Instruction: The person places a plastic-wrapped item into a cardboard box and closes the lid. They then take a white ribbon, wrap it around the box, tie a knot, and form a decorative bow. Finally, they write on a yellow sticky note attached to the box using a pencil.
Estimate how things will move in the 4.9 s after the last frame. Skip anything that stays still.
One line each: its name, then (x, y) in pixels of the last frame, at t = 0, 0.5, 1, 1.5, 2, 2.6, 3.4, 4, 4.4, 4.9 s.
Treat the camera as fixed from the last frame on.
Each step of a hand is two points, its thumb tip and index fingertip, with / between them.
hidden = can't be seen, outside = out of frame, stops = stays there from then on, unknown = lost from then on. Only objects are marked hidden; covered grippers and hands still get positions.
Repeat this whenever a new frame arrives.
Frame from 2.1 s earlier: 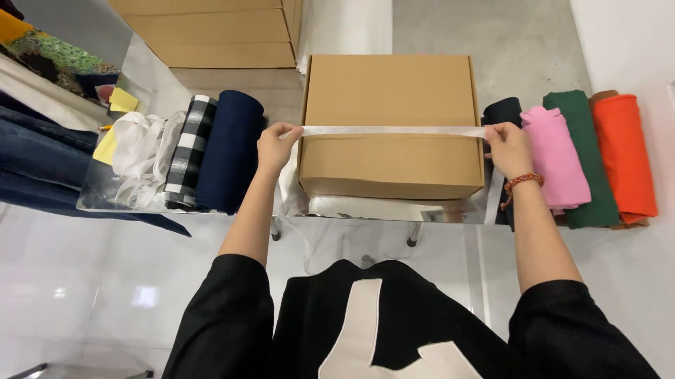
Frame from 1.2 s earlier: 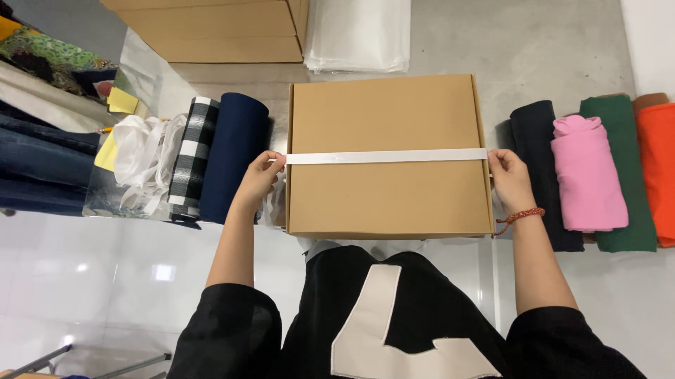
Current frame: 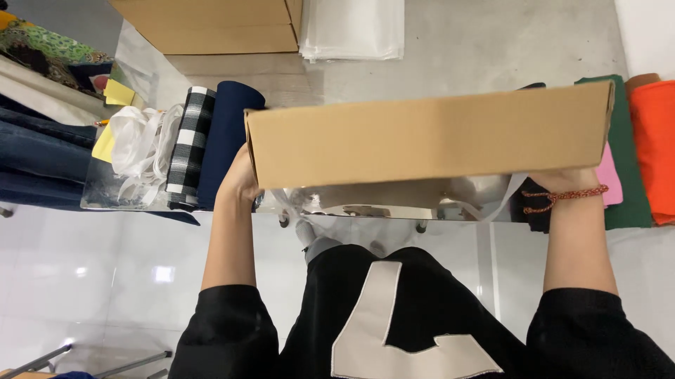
brown cardboard box: (427, 139) (416, 91) (410, 86) stops
white ribbon: (508, 195) (509, 173) (506, 167) (481, 165) (408, 165) (410, 166) (396, 166) (403, 170) (393, 160) (394, 142)
left hand: (281, 148)/(284, 135) (277, 120)/(276, 123) (280, 146)/(284, 144) (340, 162)/(345, 153) (413, 149)/(414, 165) (419, 159)/(416, 182) (401, 188)/(409, 175) (405, 167)/(411, 148) (377, 172)/(386, 175) (387, 96)/(419, 97)
right hand: (527, 117)/(534, 120) (526, 108)/(534, 114) (516, 137)/(513, 149) (486, 162)/(480, 172) (412, 168)/(411, 170) (421, 179)/(423, 182) (395, 166)/(418, 180) (412, 172)/(418, 177) (405, 157)/(411, 161) (401, 149)/(406, 151)

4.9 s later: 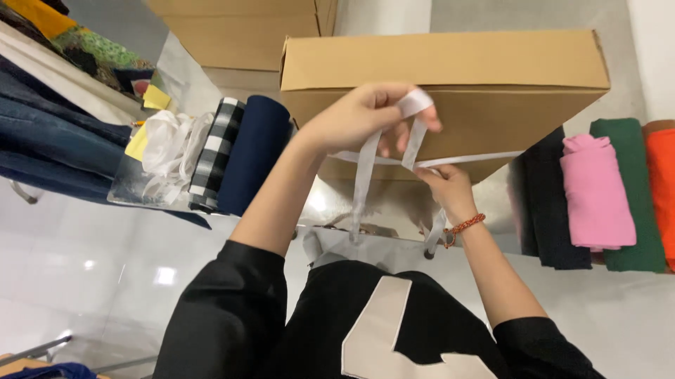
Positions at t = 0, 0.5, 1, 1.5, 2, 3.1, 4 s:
left hand: (406, 114)/(436, 117) outside (419, 108)/(394, 77) outside (401, 168)/(391, 158) (445, 57)/(407, 56) (429, 55)/(434, 25)
right hand: (415, 168)/(420, 171) (416, 172)/(419, 179) (413, 176)/(415, 181) (413, 175)/(412, 175) (412, 175)/(417, 175) (416, 182)/(410, 185) (388, 175)/(384, 176)

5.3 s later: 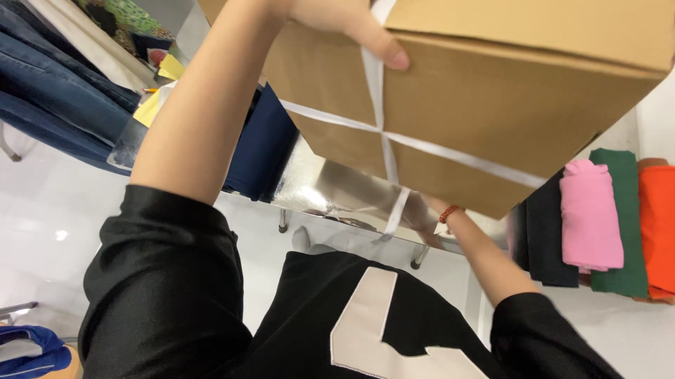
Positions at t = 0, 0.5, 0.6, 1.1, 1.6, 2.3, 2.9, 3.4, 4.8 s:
brown cardboard box: (432, 95) (388, 151) (391, 174) (399, 174) (401, 156) (397, 161) (397, 161) (399, 154) (405, 160)
white ribbon: (382, 132) (449, 101) (439, 102) (388, 135) (396, 149) (402, 154) (398, 150) (398, 150) (401, 155)
left hand: (401, 66)/(406, 44) (331, 181)/(371, 80) (352, 210)/(390, 124) (390, 211)/(411, 175) (385, 216)/(405, 206) (376, 217)/(391, 200) (358, 176)/(360, 150) (318, 129)/(323, 143) (392, 178)/(379, 159)
right hand: (414, 181)/(439, 184) (471, 74)/(466, 72) (484, 44)/(476, 37) outside/(465, 21) (438, 147)/(431, 139) (368, 301)/(366, 292) (483, 224)/(480, 217) (481, 168)/(475, 177) (418, 99)/(412, 93)

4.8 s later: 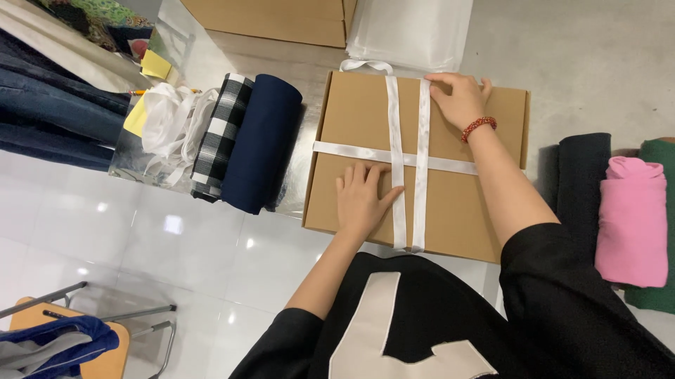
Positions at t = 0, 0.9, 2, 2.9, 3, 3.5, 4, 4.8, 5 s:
white ribbon: (411, 160) (409, 159) (415, 170) (401, 168) (405, 168) (407, 161) (408, 165) (405, 172) (402, 174)
left hand: (400, 192)/(386, 171) (402, 185)/(394, 188) (403, 188)/(394, 186) (397, 179)/(396, 183) (401, 170)/(399, 173) (401, 165)/(398, 169) (399, 172)/(397, 169) (387, 189)/(383, 187) (376, 223)/(376, 225)
right hand: (432, 87)/(425, 79) (446, 73)/(438, 73) (423, 246)/(413, 250) (418, 157)/(408, 151) (423, 116)/(402, 112) outside outside (416, 274)/(420, 274) (394, 271)/(412, 253)

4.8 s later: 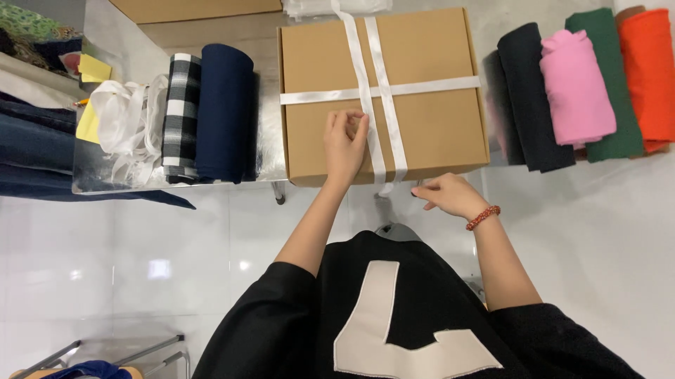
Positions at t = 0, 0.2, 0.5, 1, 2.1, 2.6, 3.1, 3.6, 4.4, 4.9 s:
white ribbon: (377, 92) (374, 95) (372, 101) (375, 123) (370, 76) (370, 72) (373, 70) (371, 75) (376, 137) (378, 130)
left hand: (365, 120)/(360, 119) (363, 151)/(364, 154) (360, 192)/(365, 192) (402, 189)/(404, 186) (332, 64)/(331, 55) (357, 74)/(357, 66) (383, 101)/(380, 100) (382, 120)/(382, 116) (406, 206)/(402, 199) (414, 255)/(414, 251)
right hand: (413, 192)/(416, 196) (392, 201)/(403, 184) (377, 206)/(380, 207) (393, 246)/(389, 246) (389, 21)/(392, 26) (376, 25)/(376, 32) (379, 57)/(379, 55) (388, 128)/(382, 124) (391, 263)/(391, 271) (409, 177)/(398, 178)

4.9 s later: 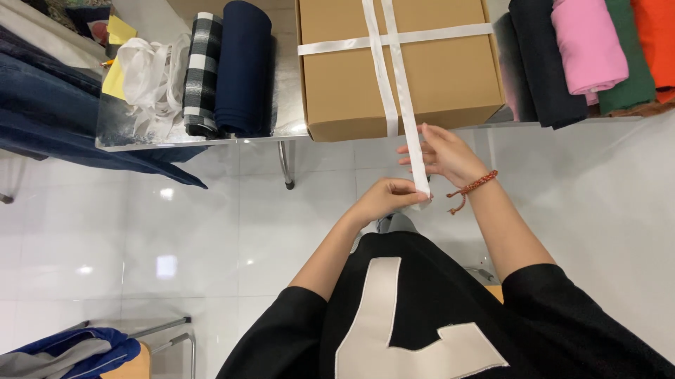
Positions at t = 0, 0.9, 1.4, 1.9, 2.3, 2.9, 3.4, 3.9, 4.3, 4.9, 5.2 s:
white ribbon: (395, 63) (391, 46) (378, 46) (381, 54) (381, 55) (387, 56) (384, 56) (386, 43) (390, 35) stops
left hand: (427, 199)/(427, 197) (410, 141)/(400, 135) (368, 129)/(375, 125) (384, 131)/(388, 128) (389, 187)/(393, 185) (387, 116)/(386, 101) (380, 130)/(382, 113) (381, 111)/(386, 99) (372, 50)/(371, 42) outside outside
right hand: (423, 124)/(411, 132) (424, 136)/(424, 126) (383, 101)/(373, 110) (402, 128)/(395, 131) (382, 85)/(376, 83) (411, 143)/(395, 153) (382, 83)/(371, 85) (386, 66)/(374, 72) (384, 36)/(377, 45) (389, 15)/(392, 4) outside

